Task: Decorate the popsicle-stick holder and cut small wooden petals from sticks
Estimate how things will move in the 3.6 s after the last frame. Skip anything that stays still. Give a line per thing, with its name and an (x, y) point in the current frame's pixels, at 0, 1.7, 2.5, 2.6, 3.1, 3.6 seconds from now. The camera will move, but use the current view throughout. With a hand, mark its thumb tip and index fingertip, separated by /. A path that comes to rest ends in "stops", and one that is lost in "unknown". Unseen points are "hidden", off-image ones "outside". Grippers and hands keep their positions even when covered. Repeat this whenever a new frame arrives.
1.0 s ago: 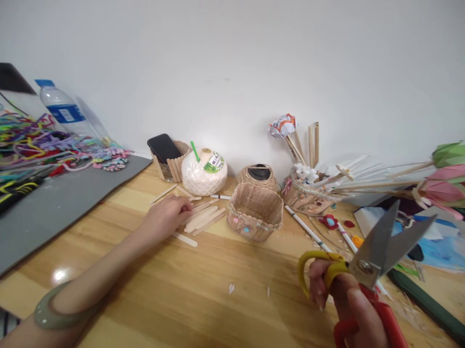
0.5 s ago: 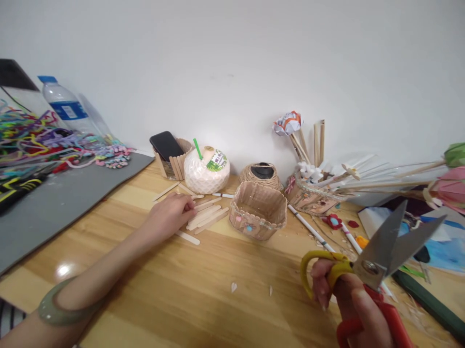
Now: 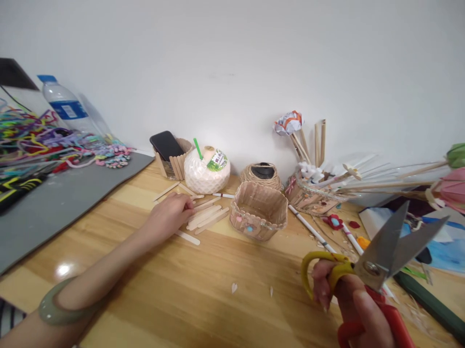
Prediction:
red and yellow scissors: (371, 273) (361, 266) (368, 287) (371, 283) (367, 274) (364, 272)
left hand: (191, 209)/(191, 212) (190, 200)/(191, 208) (199, 206)/(201, 203) (203, 214)/(209, 205) (187, 209)/(195, 208) (181, 233)/(185, 234)
right hand: (358, 281)/(325, 301) (348, 272)/(326, 300) (347, 295)/(321, 295) (351, 287)/(323, 288) (343, 276)/(323, 292) (341, 274)/(323, 293)

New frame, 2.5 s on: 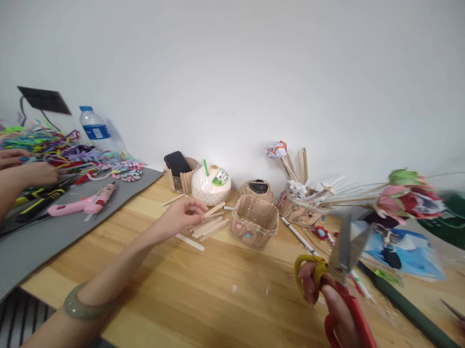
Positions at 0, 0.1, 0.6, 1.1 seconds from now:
red and yellow scissors: (336, 276) (338, 272) (335, 266) (333, 264)
left hand: (206, 215)/(207, 213) (210, 220)/(214, 214) (195, 218)/(201, 217) (188, 240)/(191, 241)
right hand: (321, 282)/(305, 287) (323, 275)/(306, 281) (319, 267)/(306, 284) (317, 267)/(306, 285)

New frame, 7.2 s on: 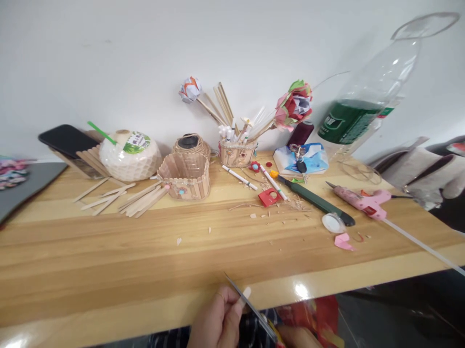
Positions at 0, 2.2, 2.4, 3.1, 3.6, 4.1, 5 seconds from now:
small wooden petal: hidden (163, 225) (189, 223) (232, 221) (238, 213) stops

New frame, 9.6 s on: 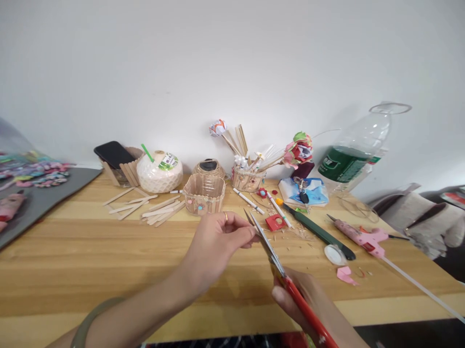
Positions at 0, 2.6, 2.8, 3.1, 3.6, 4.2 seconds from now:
red and yellow scissors: (278, 267) hidden (273, 259) (273, 255) (262, 256) (262, 257)
small wooden petal: (256, 231) (251, 239) (248, 235) (226, 237) (215, 247) (217, 246)
left hand: (257, 230)/(259, 235) (254, 235)/(254, 239) (253, 236)/(250, 238) (229, 238)/(226, 235) (211, 244)/(218, 247) (201, 235)/(205, 239)

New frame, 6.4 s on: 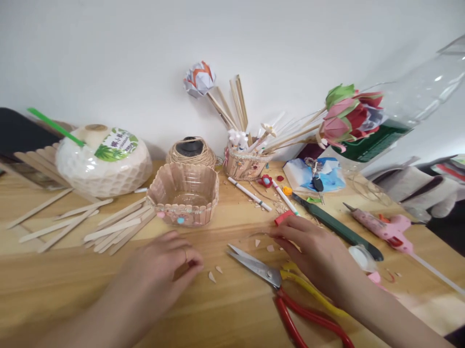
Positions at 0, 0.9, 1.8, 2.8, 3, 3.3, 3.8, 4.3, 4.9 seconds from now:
small wooden stick chip: (270, 248) (258, 244) outside outside outside outside outside outside outside
left hand: (197, 260)/(200, 271) (199, 260)/(201, 270) outside unknown
right hand: (280, 234)/(269, 239) (265, 242)/(260, 246) outside/(259, 334) unknown

